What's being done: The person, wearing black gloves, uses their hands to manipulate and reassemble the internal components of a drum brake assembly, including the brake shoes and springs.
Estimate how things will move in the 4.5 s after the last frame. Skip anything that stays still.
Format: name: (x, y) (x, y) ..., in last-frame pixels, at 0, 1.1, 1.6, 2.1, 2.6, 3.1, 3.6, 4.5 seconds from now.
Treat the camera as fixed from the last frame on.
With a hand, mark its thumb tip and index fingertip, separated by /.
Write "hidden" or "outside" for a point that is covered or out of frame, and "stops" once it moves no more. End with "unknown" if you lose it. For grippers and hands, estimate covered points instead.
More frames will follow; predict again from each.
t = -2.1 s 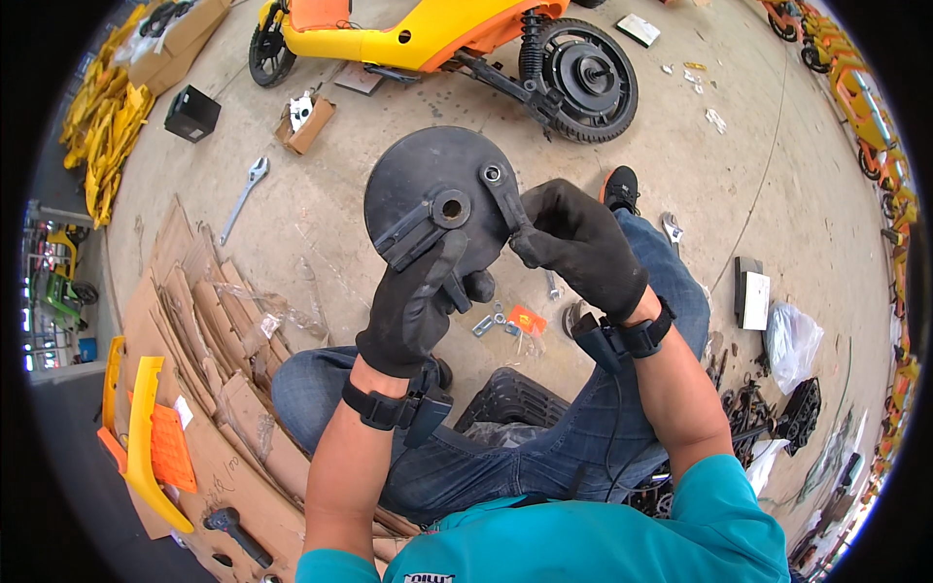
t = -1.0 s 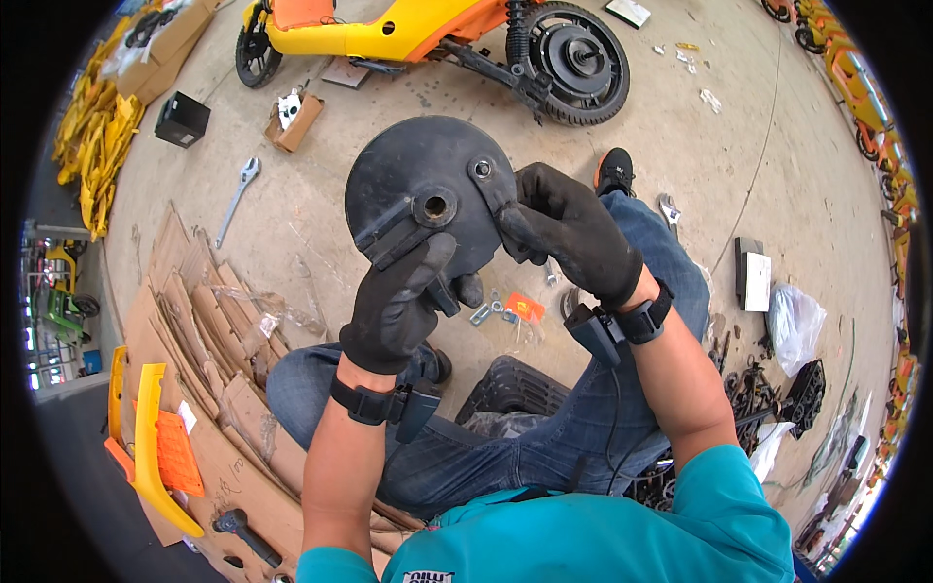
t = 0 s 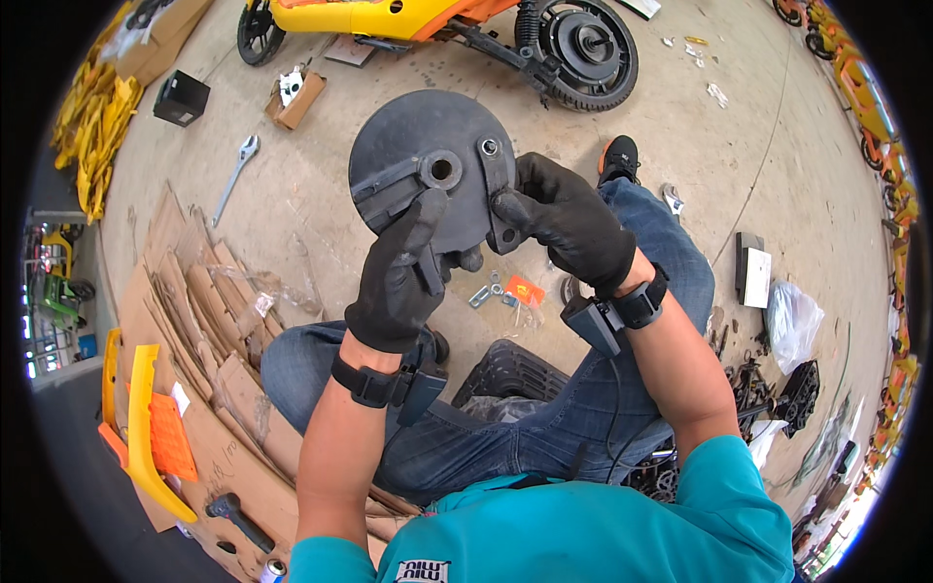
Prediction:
black metal brake lever arm: (499, 187) (500, 195) (506, 199) (522, 192) (530, 181) (525, 182) (511, 186) (506, 186)
left hand: (440, 218)/(452, 198) (450, 252)/(442, 188) (443, 253)/(431, 185) (433, 250)/(437, 194) (427, 255)/(430, 194) (434, 253)/(425, 193) (420, 251)/(433, 209) (429, 254)/(424, 211)
right hand: (499, 195)/(500, 202) (485, 209)/(493, 200) (497, 216)/(498, 197) (515, 208)/(514, 182) (531, 201)/(522, 167) (526, 206)/(519, 171) (513, 208)/(512, 180) (503, 215)/(502, 166)

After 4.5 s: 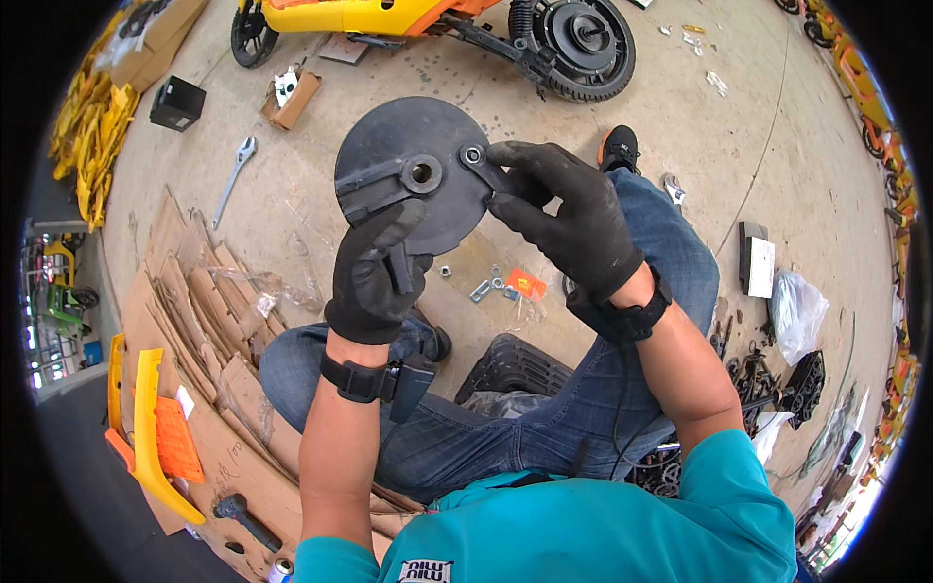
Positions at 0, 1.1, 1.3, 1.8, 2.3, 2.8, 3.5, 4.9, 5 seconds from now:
left hand: (424, 250)/(417, 207) (422, 250)/(427, 211) (416, 248)/(426, 210) (419, 253)/(425, 212) (421, 254)/(423, 216) (404, 251)/(421, 215) (423, 250)/(414, 216) (423, 249)/(407, 205) (413, 249)/(407, 200)
right hand: (496, 209)/(493, 159) (469, 213)/(487, 166) (471, 204)/(487, 166) (492, 195)/(498, 162) (504, 188)/(505, 156) (501, 195)/(502, 161) (504, 193)/(502, 160) (516, 187)/(509, 164) (517, 189)/(505, 174)

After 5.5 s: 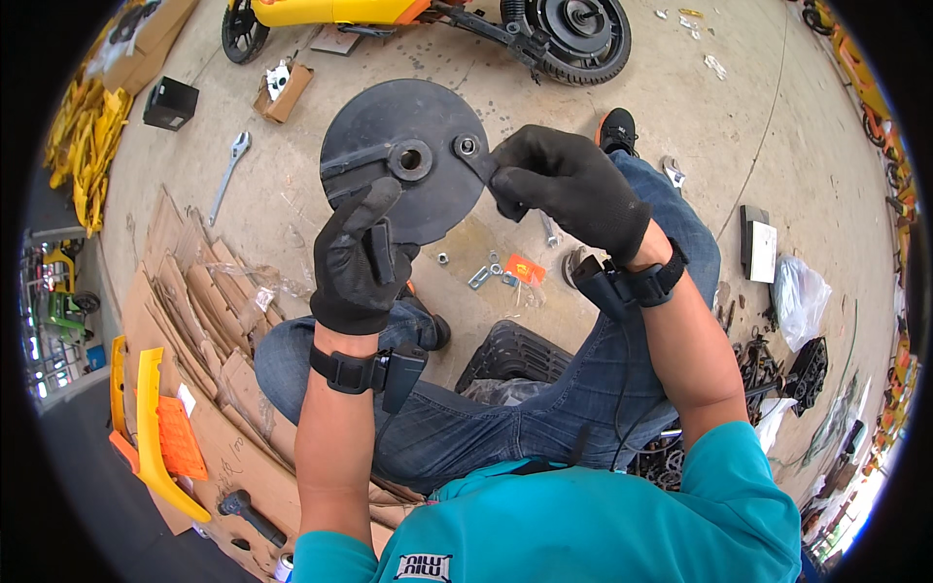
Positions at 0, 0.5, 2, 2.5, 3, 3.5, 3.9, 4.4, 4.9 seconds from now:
round black drum brake backing plate: (404, 159) (410, 164) (565, 232) (559, 222) (551, 213) (505, 187) (410, 154) (416, 155) (426, 160)
black metal brake lever arm: (488, 173) (507, 160) hidden hidden hidden hidden (476, 168) (480, 170) (488, 185)
left hand: (400, 226)/(390, 176) (400, 239)/(400, 205) (543, 296)/(512, 174) (542, 274)/(505, 161) (539, 276)/(495, 159) (517, 242)/(471, 149) (429, 205)/(432, 160) (415, 177)/(443, 149) (445, 223)/(453, 178)
right hand: (504, 181)/(494, 176) (521, 159)/(509, 160) (551, 174)/(525, 143) (559, 182)/(504, 149) (562, 183)/(518, 143) (517, 202)/(486, 164) (478, 161)/(486, 204) (484, 172)/(493, 127) (483, 160)/(489, 142)

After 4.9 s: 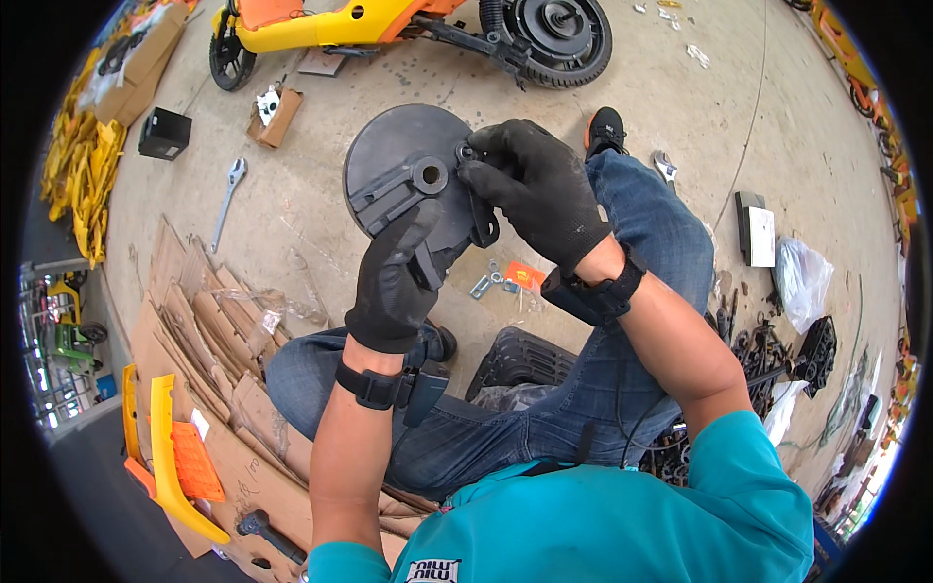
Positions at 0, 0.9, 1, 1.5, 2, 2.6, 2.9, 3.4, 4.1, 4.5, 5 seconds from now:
round black drum brake backing plate: (415, 178) (415, 185) (415, 186) (417, 185) (418, 185) (419, 187) (425, 182) (535, 200) (515, 191) (505, 192) (504, 189)
left hand: (438, 237)/(442, 193) (412, 229)/(435, 208) (414, 233)/(435, 211) (428, 245)/(432, 216) (442, 256)/(447, 222) (435, 259)/(443, 229) (456, 255)/(453, 204) (525, 246)/(466, 155) (512, 248)/(454, 156) (509, 247)/(445, 146) (495, 234)/(440, 138)
right hand: (469, 173)/(474, 155) (480, 177)/(472, 157) (480, 178)/(472, 158) (471, 176)/(476, 161) (466, 175)/(475, 163) (469, 179)/(476, 165) (480, 179)/(483, 157) (555, 156)/(534, 145) (491, 183)/(503, 134) (490, 175)/(502, 131) (494, 175)/(506, 135)

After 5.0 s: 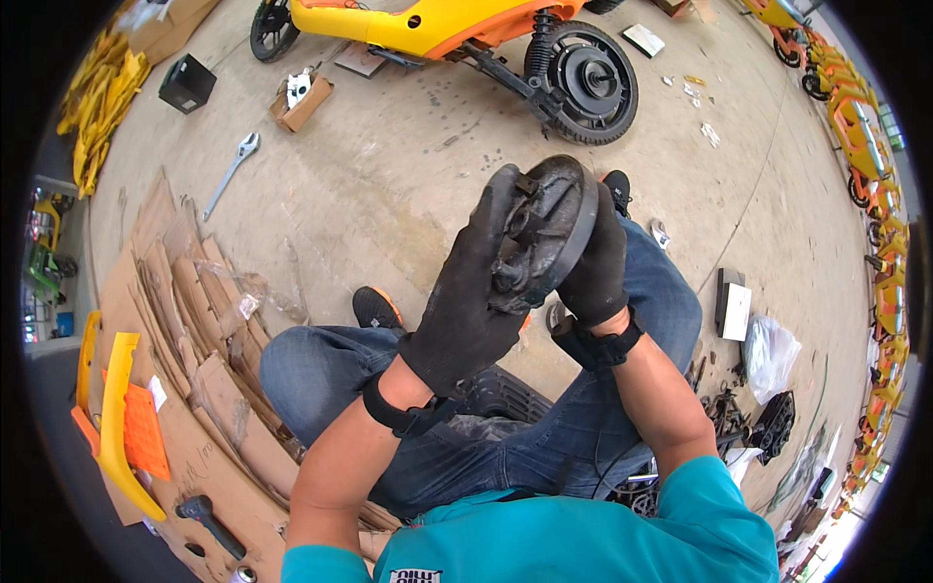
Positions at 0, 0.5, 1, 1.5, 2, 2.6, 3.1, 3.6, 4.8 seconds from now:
round black drum brake backing plate: (544, 233) (488, 208) (461, 191) (462, 194) (462, 198) stops
black metal brake lever arm: hidden (528, 193) (522, 201) (523, 196) (529, 202) (530, 206) (538, 200) (539, 206) (537, 216)
left hand: (525, 272)/(505, 174) (504, 272)/(486, 194) (479, 269)/(484, 221) (471, 240)/(474, 178) (474, 260)/(476, 204) (477, 272)/(484, 228) (472, 244)/(489, 197) (467, 251)/(478, 200) (475, 278)/(485, 242)
right hand: (533, 218)/(553, 185) (530, 207)/(540, 178) (527, 199)/(530, 175) (539, 181)/(527, 179) (529, 196)/(532, 178) (533, 208)/(526, 174) (541, 203)/(532, 168) (542, 203)/(537, 188) (540, 209)/(529, 196)

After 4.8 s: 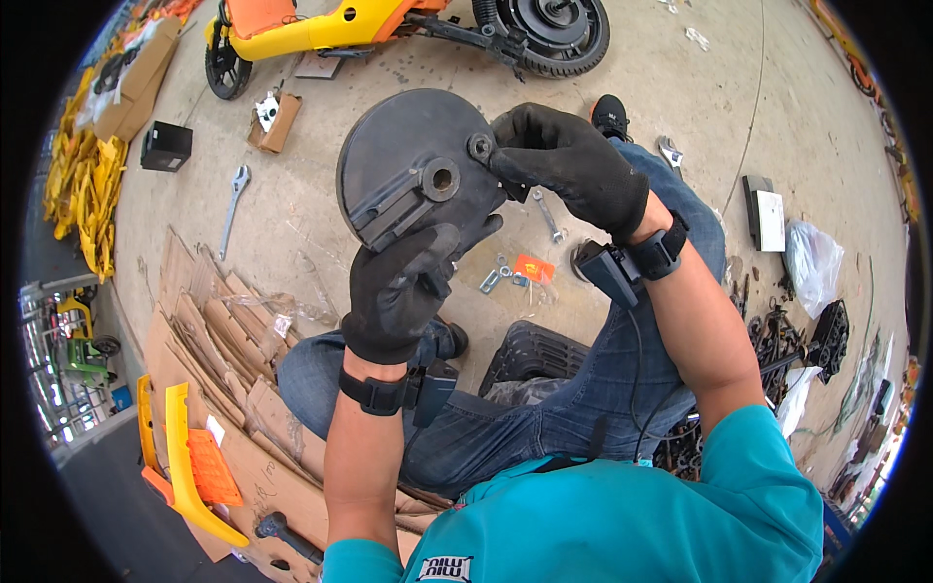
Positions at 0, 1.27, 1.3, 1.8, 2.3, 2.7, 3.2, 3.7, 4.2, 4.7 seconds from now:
round black drum brake backing plate: (418, 172) (420, 170) (420, 170) (415, 174) (420, 176) (421, 177) (424, 177) (432, 180) (437, 182) (441, 186)
black metal brake lever arm: (497, 166) (498, 172) (497, 172) (497, 174) (499, 175) (500, 172) (507, 170) (518, 168) (525, 170) (529, 173)
left hand: (450, 249)/(448, 210) (443, 255)/(449, 231) (443, 254)/(449, 232) (431, 247)/(425, 209) (444, 238)/(439, 184) (423, 213)/(430, 165) (427, 234)/(425, 178) (455, 265)/(453, 218) (442, 270)/(446, 227) (448, 278)/(447, 230)
right hand: (495, 159)/(484, 148) (496, 162)/(479, 142) (496, 162)/(477, 140) (486, 161)/(477, 152) (487, 162)/(478, 154) (493, 162)/(478, 144) (498, 163)/(488, 153) (514, 163)/(505, 151) (522, 167)/(513, 157) (527, 172)/(516, 159)

